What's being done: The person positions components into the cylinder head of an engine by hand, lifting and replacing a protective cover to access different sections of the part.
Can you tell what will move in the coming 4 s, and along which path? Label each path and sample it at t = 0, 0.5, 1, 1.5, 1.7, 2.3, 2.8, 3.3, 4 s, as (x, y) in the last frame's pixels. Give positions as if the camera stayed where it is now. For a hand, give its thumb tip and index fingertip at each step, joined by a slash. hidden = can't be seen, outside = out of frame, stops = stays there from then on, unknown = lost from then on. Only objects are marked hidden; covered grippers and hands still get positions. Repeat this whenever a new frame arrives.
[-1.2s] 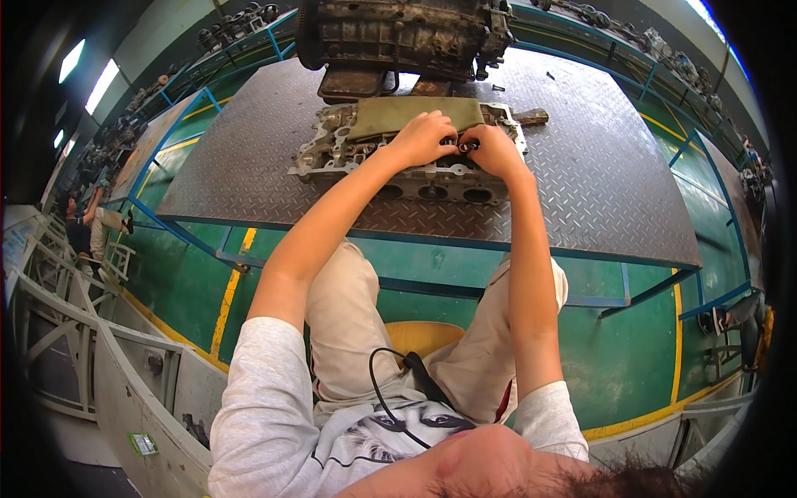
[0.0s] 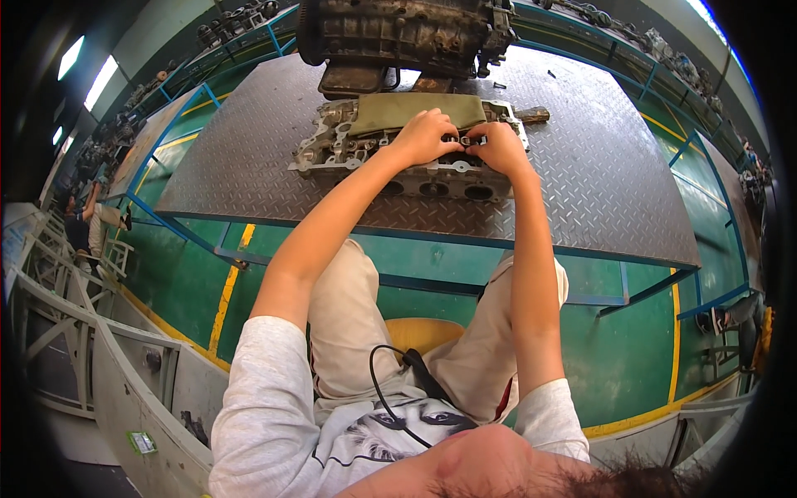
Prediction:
small metal rocker arm: hidden hidden (403, 145) (413, 146) (415, 141) (458, 146) (453, 150) hidden hidden
left hand: (460, 151)/(452, 139) (449, 145)/(447, 132) (391, 138)/(392, 128) (410, 156)/(412, 142) (415, 148)/(415, 138) (449, 151)/(452, 144) (414, 128)/(417, 121) (405, 148)/(407, 143) (403, 150)/(412, 143)
right hand: (471, 150)/(469, 137) (463, 148)/(463, 136) (459, 151)/(458, 136) (468, 151)/(465, 141) (472, 157)/(469, 148) (475, 161)/(474, 145) (475, 144)/(478, 137) (429, 150)/(426, 143) (427, 155)/(425, 144)

